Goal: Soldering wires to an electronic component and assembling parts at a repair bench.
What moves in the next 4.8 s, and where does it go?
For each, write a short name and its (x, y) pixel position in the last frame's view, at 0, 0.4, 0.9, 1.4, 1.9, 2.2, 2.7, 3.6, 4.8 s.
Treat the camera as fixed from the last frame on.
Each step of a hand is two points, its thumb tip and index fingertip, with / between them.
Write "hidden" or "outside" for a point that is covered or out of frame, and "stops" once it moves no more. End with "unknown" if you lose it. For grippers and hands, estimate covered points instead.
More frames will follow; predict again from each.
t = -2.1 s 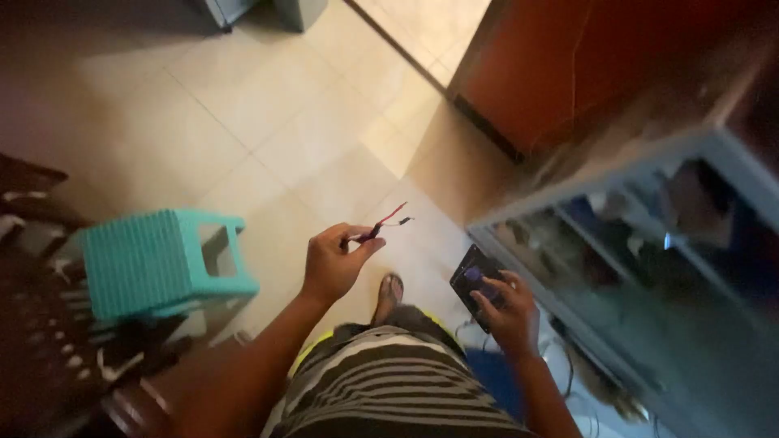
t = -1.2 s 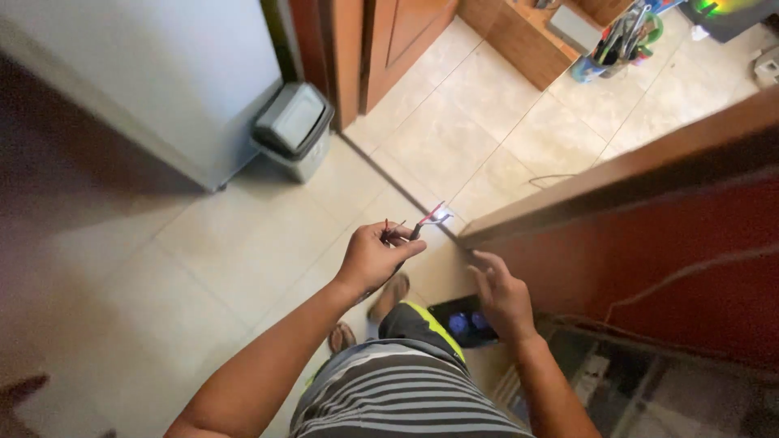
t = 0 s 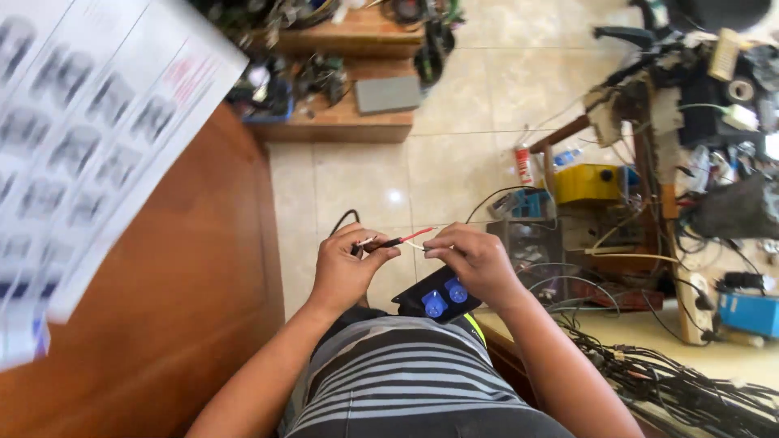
black cable with red and white wire ends: (353, 217) (479, 123) (568, 31) outside outside outside outside outside outside
black terminal plate with two blue sockets: (441, 296) (524, 173) (611, 60) outside outside outside outside outside outside
left hand: (398, 250)/(390, 238) (510, 103)/(505, 93) outside outside outside outside outside outside outside
right hand: (425, 249)/(425, 244) (537, 104)/(541, 97) outside outside outside outside outside outside outside

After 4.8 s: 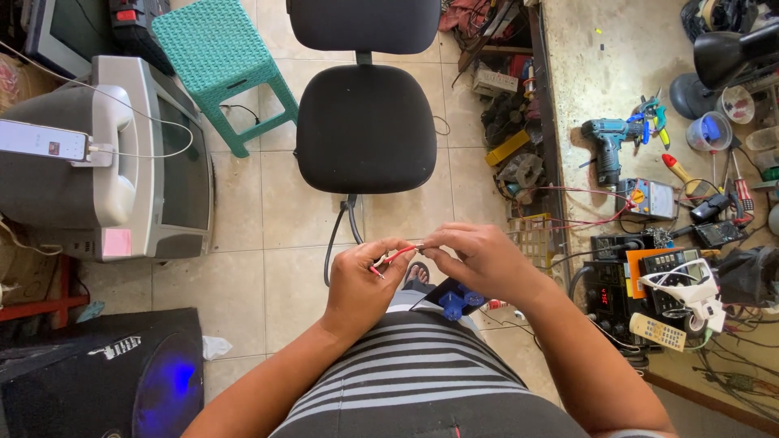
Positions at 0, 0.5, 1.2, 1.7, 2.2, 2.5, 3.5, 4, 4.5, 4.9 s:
black cable with red and white wire ends: (336, 229) (359, 233) (465, 159) (509, 35) outside outside outside stops
black terminal plate with two blue sockets: (454, 301) (449, 255) (572, 230) (607, 150) (602, 85) (612, 26) (609, 60) (609, 60) (601, 77) (614, 86)
black office chair: (366, 124) (366, 124) (366, 124) (366, 124) (366, 124) (366, 124) (338, 93) hidden hidden hidden
left hand: (408, 254)/(412, 246) (389, 251)/(393, 245) (526, 136)/(524, 144) outside outside outside (406, 0)/outside unknown
right hand: (430, 251)/(421, 249) (448, 224)/(455, 218) (612, 178)/(606, 189) (640, 105)/(632, 113) (602, 61)/(604, 66) (605, 35)/(600, 37) (557, 102)/(555, 109) (567, 75)/(565, 83) (598, 96)/(591, 98) (616, 102)/(610, 103)

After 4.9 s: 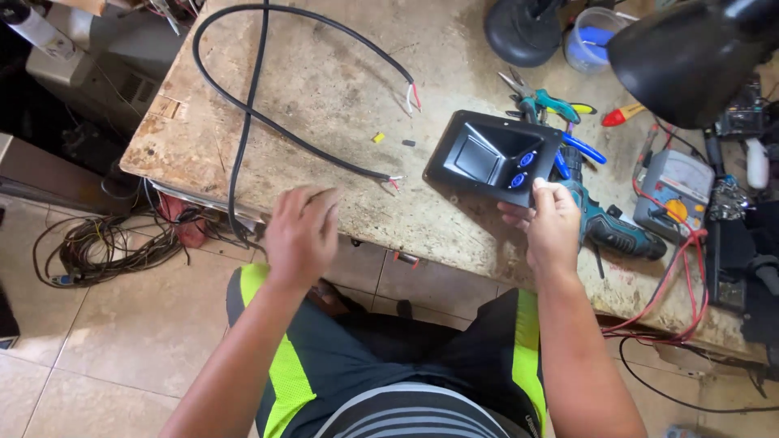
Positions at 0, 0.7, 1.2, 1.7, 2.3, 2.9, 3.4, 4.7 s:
black cable with red and white wire ends: (197, 51) (241, 49) (273, 34) (261, 53) (258, 57) (265, 74) (266, 74) (270, 67)
blue-handled wire cutters: (571, 148) (571, 148) (571, 148) (555, 142) (595, 231) (482, 240) (477, 241) (473, 243)
left hand: (332, 207)/(335, 194) (430, 196)/(441, 190) (454, 206)/(459, 202) (453, 212)/(456, 195) (428, 228)/(444, 213) (443, 229)/(444, 219) (443, 234)/(444, 223) (441, 235)/(443, 228)
right hand: (539, 183)/(534, 192) (458, 198)/(453, 189) (468, 215)/(465, 214) (553, 153)/(564, 150) (580, 230)/(597, 242) (475, 249)/(497, 255) stops

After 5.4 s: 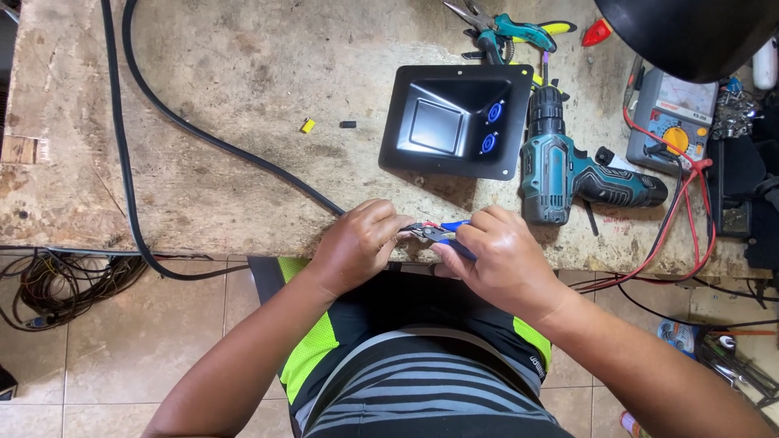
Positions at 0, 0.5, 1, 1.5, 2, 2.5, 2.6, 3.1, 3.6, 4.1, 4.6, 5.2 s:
black cable with red and white wire ends: (131, 63) (133, 67) (133, 68) (132, 71) (133, 67) (131, 62) (132, 63) (124, 60) (119, 63) (106, 60) (81, 63) (60, 58)
blue-handled wire cutters: (446, 234) (443, 237) (438, 237) (436, 238) (435, 238) (432, 234) (431, 234) (463, 226) (468, 217) stops
left hand: (402, 232)/(408, 224) (403, 233)/(407, 225) (404, 232)/(405, 224) (404, 232)/(407, 223) (402, 230)/(408, 221) (399, 230)/(407, 220) (398, 230)/(407, 220) (407, 227)/(412, 212) (396, 259)/(393, 260) (394, 292)/(385, 261) (318, 256)/(321, 256) (309, 219)/(314, 223)
right hand: (435, 250)/(463, 250) (432, 250)/(461, 252) (428, 250)/(457, 252) (428, 248)/(455, 253) (424, 247)/(452, 253) (422, 247)/(450, 252) (422, 247)/(450, 251) (457, 242)/(478, 234) (412, 267)/(416, 268) (393, 262)/(395, 282) (338, 264)/(342, 272) (322, 231)/(330, 252)

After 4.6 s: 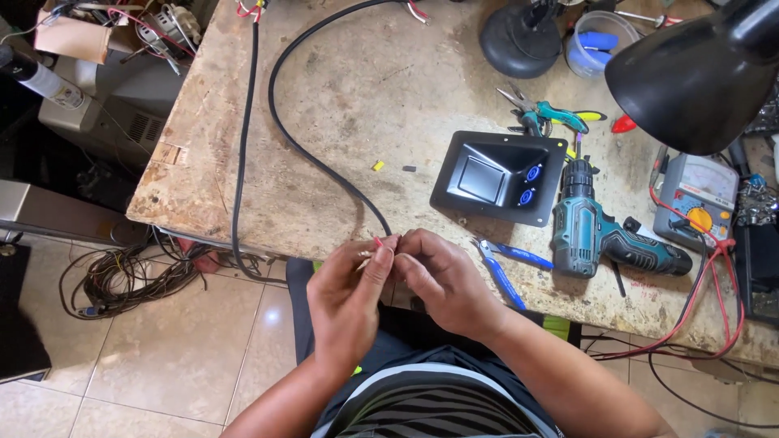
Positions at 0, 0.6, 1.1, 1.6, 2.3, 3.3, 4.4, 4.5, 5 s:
black cable with red and white wire ends: (271, 95) (256, 91) (250, 94) (256, 81) (262, 77) (269, 87) (271, 97) stops
blue-handled wire cutters: (502, 260) (502, 260) (502, 260) (502, 260) (502, 260) (493, 263) (468, 244) stops
left hand: (385, 250)/(387, 251) (381, 223)/(384, 227) (352, 198)/(364, 209) (402, 228)/(405, 234) (349, 202)/(363, 218) (422, 211)/(430, 189) (441, 227)/(431, 215) (442, 227)/(432, 215) (445, 230)/(431, 226)
right hand: (400, 260)/(399, 270) (388, 235)/(391, 254) (390, 238)/(385, 254) (399, 225)/(392, 245) (375, 229)/(374, 253) (480, 275)/(502, 266) (468, 260)/(459, 270) (470, 261)/(459, 267) (467, 257)/(479, 289)

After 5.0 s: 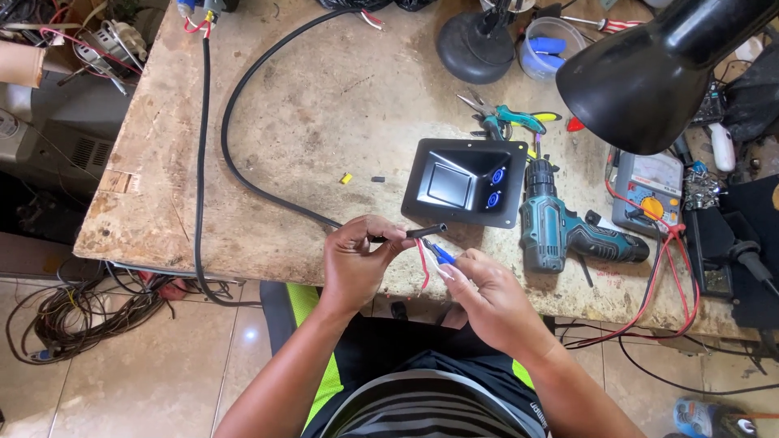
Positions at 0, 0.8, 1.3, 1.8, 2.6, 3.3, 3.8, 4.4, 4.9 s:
black cable with red and white wire ends: (226, 116) (226, 114) (224, 120) (219, 126) (232, 122) (230, 118) (227, 118) (213, 147) (213, 147)
blue-handled wire cutters: (442, 255) (431, 255) (433, 256) (433, 261) (426, 272) (419, 268) (428, 277) (437, 267) (453, 265)
left hand: (418, 239)/(404, 237) (386, 223)/(388, 224) (402, 229)/(401, 226) (414, 250)/(410, 238) (402, 249)/(394, 240) (395, 251)/(392, 239) (393, 256)/(390, 241) (417, 265)/(414, 260) (419, 264)/(419, 256)
right hand: (442, 265)/(456, 296) (426, 265)/(448, 287) (435, 264)/(454, 291) (440, 266)/(453, 298) (435, 268)/(443, 300) (428, 265)/(436, 307) (434, 270)/(442, 311) (425, 281)/(446, 279) (450, 273)/(467, 264)

